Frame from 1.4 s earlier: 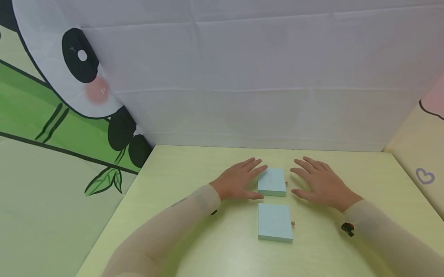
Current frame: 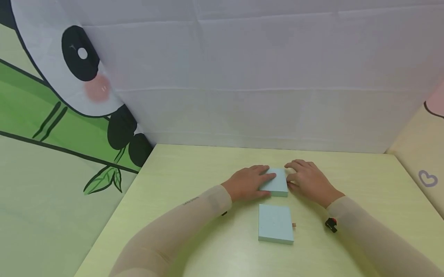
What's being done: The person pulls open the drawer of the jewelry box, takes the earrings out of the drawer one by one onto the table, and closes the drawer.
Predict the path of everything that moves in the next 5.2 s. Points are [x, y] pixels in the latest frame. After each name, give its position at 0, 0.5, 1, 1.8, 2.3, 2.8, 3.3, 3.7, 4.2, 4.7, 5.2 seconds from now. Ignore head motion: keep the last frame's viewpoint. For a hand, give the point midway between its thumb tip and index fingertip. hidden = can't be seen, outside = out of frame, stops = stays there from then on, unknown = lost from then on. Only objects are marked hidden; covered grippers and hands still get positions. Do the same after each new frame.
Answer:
jewelry box drawer with black lining: [287, 182] [287, 183] [290, 183] [295, 183] stops
right hand: [282, 184] [283, 184] [290, 185] [300, 185] [305, 186] [305, 187] [301, 179] [289, 179] [283, 180] stops

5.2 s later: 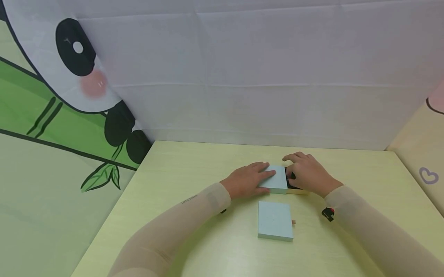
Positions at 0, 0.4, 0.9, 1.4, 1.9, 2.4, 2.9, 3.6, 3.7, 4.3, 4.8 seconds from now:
small silver earring: hidden hidden hidden hidden hidden [293, 172] [297, 171] [306, 170] [307, 170] [313, 172] [316, 175]
right hand: [282, 180] [283, 180] [284, 180] [286, 178] [287, 175] [290, 173] [292, 173] [300, 171] [301, 171] [308, 172] [310, 175]

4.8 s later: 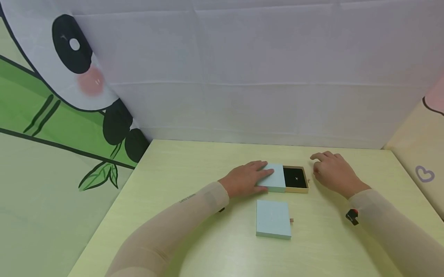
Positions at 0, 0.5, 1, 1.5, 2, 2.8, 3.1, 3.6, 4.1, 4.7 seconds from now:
right hand: [308, 173] [310, 174] [310, 174] [311, 174] [307, 172] [297, 175] [294, 179] [292, 184] stops

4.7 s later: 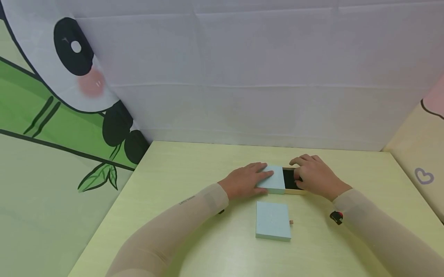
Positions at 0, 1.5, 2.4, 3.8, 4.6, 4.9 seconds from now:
small silver earring: hidden [295, 173] [303, 171] [320, 175] stops
right hand: [291, 183] [292, 175] [299, 173] [315, 177] stops

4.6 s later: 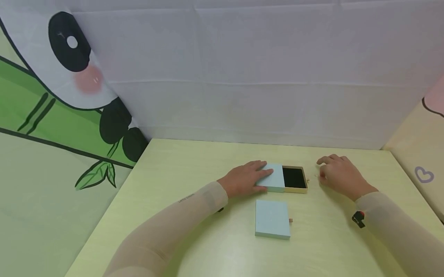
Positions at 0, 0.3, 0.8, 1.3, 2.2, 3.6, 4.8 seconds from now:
right hand: [316, 178] [315, 178] [316, 178] [310, 177] [301, 183] [299, 184] [295, 184]

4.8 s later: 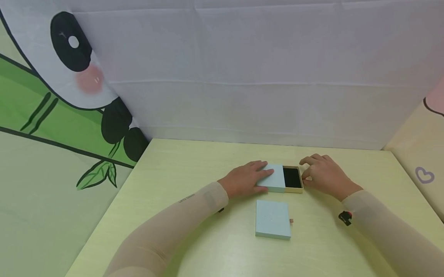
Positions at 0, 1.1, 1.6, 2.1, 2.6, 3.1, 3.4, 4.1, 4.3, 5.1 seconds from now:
right hand: [296, 182] [292, 180] [291, 180] [291, 181] [289, 180] [286, 179] [284, 179] [279, 178] stops

